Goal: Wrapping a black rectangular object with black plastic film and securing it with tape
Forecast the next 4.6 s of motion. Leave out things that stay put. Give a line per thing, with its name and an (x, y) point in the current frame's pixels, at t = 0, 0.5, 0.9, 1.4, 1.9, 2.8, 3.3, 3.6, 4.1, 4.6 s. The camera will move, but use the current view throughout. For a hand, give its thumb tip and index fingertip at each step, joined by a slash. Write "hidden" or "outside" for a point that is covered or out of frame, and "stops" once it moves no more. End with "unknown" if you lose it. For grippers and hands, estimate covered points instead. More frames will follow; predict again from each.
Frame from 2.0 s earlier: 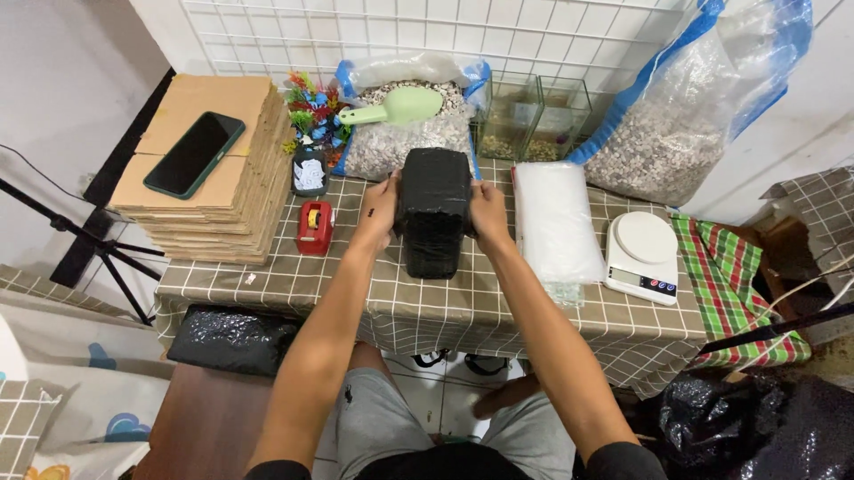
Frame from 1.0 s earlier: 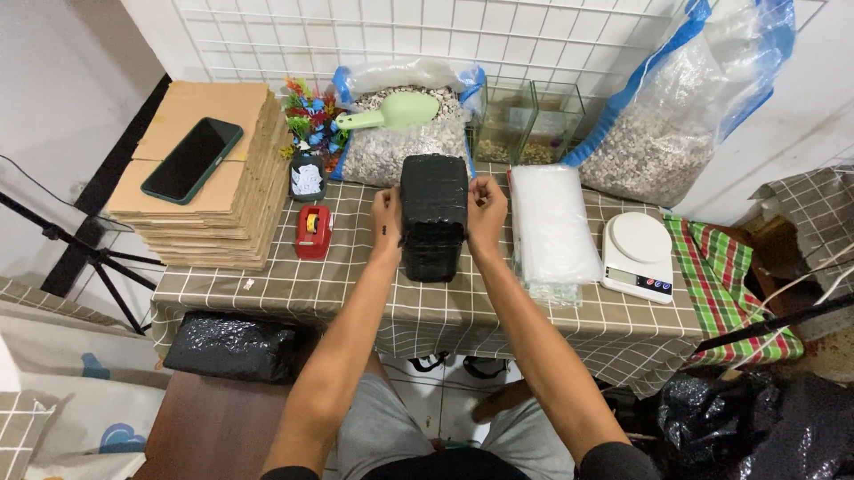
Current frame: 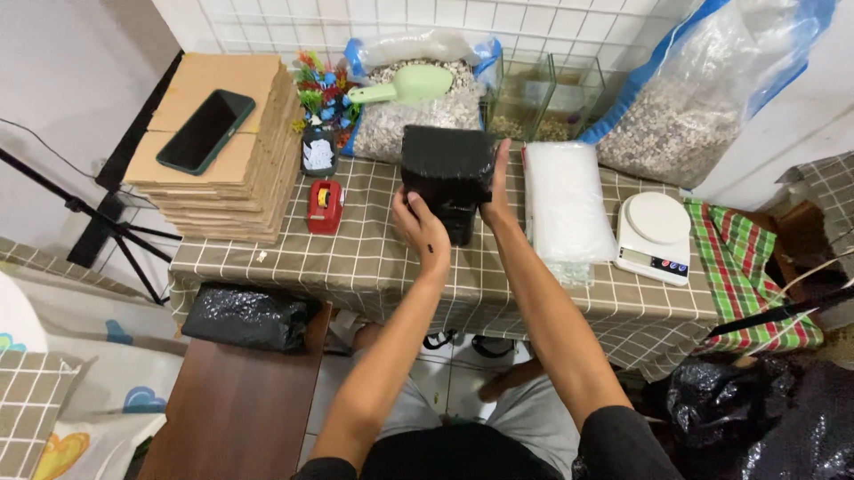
black plastic-wrapped rectangular package: (447, 180) (446, 184) (442, 181) (443, 181) (445, 180) (444, 177) (441, 184) (428, 180) (429, 198) (454, 222)
left hand: (411, 198)/(405, 192) (409, 202)/(404, 196) (410, 198)/(407, 201) (414, 205)/(407, 203) (436, 216)/(433, 217) (452, 199)/(407, 171) (449, 218)/(377, 198) (479, 226)/(409, 196) (411, 210)/(425, 202) (414, 200)/(414, 172)
right hand: (488, 178)/(496, 144) (523, 154)/(500, 116) (449, 192)/(480, 127) (451, 189)/(479, 131) (452, 186)/(482, 131) (450, 191)/(481, 133) (512, 138)/(475, 134) (506, 163)/(454, 174) (440, 239)/(428, 217) (454, 219)/(443, 205)

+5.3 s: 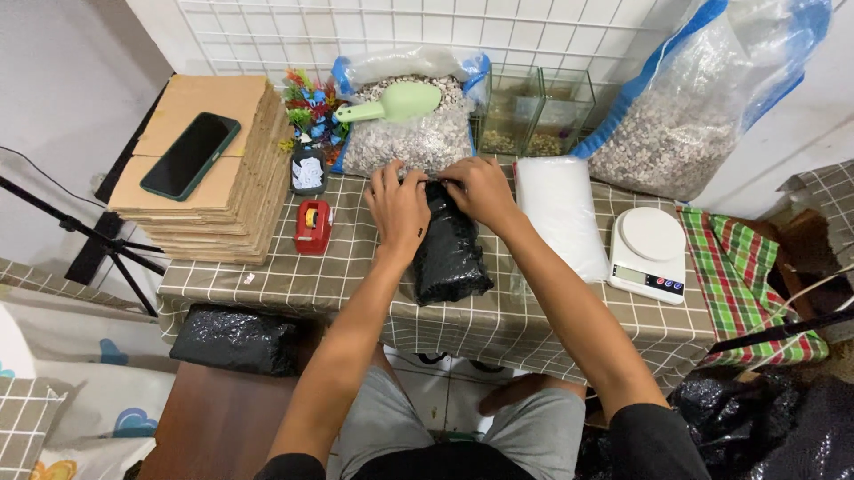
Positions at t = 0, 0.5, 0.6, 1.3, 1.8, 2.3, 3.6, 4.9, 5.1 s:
left hand: (421, 185)/(423, 181) (429, 202)/(429, 206) (432, 203)/(430, 207) (430, 234)/(430, 207) (433, 234)/(437, 206) (406, 215)/(410, 192) (313, 225)/(308, 231) (358, 233)/(362, 233) (439, 208)/(443, 207)
right hand: (448, 186)/(440, 181) (456, 208)/(445, 202) (457, 209)/(445, 203) (446, 240)/(445, 207) (446, 239)/(454, 206) (442, 247)/(460, 211) stops

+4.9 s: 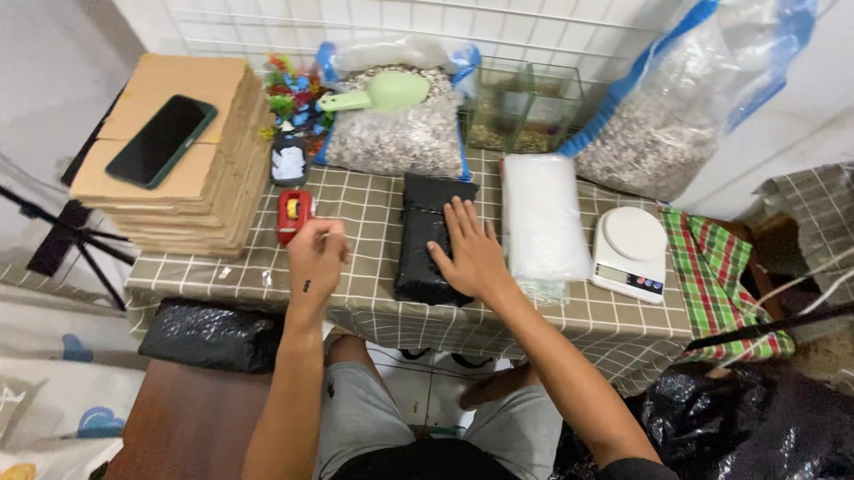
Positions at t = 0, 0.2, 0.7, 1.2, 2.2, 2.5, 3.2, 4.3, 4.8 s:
left hand: (339, 230)/(344, 230) (423, 206)/(428, 205) (428, 212)/(432, 209) (429, 218)/(437, 218) (436, 207)/(425, 214) (444, 204)/(403, 179) (443, 212)/(398, 176) outside outside
right hand: (428, 248)/(446, 209) (428, 246)/(446, 208) (429, 249)/(444, 209) (429, 249)/(444, 209) (429, 249)/(443, 212) (429, 250)/(442, 212) (428, 251)/(445, 212) (411, 235)/(428, 200) (413, 234)/(433, 200)

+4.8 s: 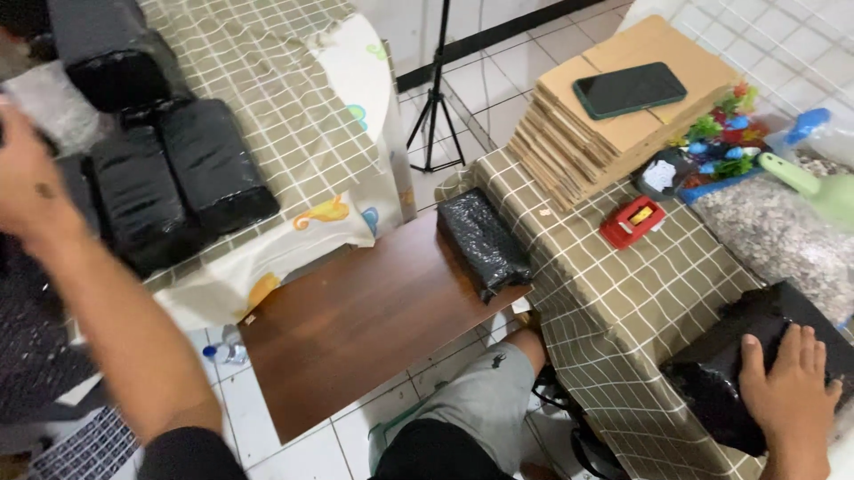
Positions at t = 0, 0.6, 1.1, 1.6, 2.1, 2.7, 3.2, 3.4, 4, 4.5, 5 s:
black plastic-wrapped rectangular package: (761, 367) (776, 358) (785, 359) (758, 358) (755, 361) outside outside outside (849, 420) outside (810, 361)
left hand: (19, 102)/(6, 157) (532, 179)/(515, 162) (811, 312)/(846, 280) (800, 353)/(813, 332) (731, 355)/(710, 337) (819, 354)/(844, 369) (775, 365)/(813, 412) (763, 361)/(799, 396) (771, 427)/(793, 387) (805, 442)/(794, 351) (739, 397)/(737, 326)
right hand: (751, 337)/(794, 327) (776, 337)/(816, 319) (853, 380)/outside (816, 373)/(840, 350) (809, 449)/(776, 406) outside (812, 417)/outside (783, 401)/outside outside outside (831, 407)/outside

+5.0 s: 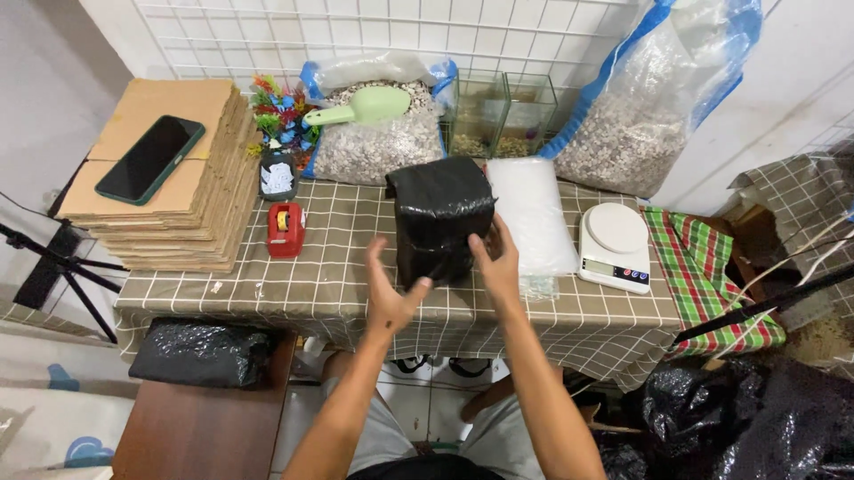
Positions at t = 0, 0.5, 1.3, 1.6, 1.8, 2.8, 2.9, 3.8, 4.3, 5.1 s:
left hand: (428, 278)/(389, 239) (428, 278)/(395, 245) (431, 221)/(435, 211) (433, 216)/(442, 203) (427, 214)/(444, 201) (405, 237)/(404, 217) (414, 239)/(415, 222) (289, 233)/(286, 256) (285, 237)/(289, 238) (284, 257)/(291, 257)
right hand: (461, 235)/(480, 207) (490, 200)/(483, 182) (458, 223)/(453, 206) (460, 220)/(452, 200) (462, 218)/(455, 200) (471, 221)/(474, 206) (449, 230)/(447, 216) (493, 251)/(518, 223) (506, 272)/(522, 252) (454, 304)/(462, 282)

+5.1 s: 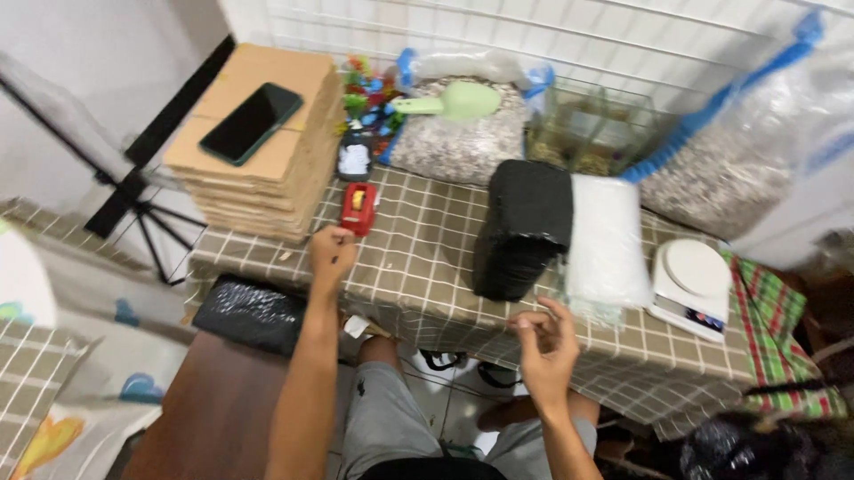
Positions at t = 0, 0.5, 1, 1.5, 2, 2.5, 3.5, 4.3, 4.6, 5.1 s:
black plastic-wrapped rectangular package: (523, 227) (523, 227) (523, 227) (523, 227) (522, 224) (525, 223) (531, 221) (533, 225) (540, 235) (525, 228)
left hand: (347, 237)/(353, 238) (513, 321)/(521, 317) (547, 327)/(547, 297) (547, 310)/(549, 314) (549, 281)/(533, 271) (565, 274)/(566, 270) (553, 253)/(544, 256) (541, 249)/(513, 258) (525, 273)/(480, 264) (479, 249)/(485, 223)
right hand: (522, 318)/(535, 298) (532, 332)/(532, 310) (555, 325)/(553, 328) (590, 300)/(586, 293) (548, 274)/(567, 252) (543, 277)/(557, 255) (545, 283)/(552, 258) (547, 249)/(557, 239) (575, 254)/(577, 245) (530, 255)/(558, 224)

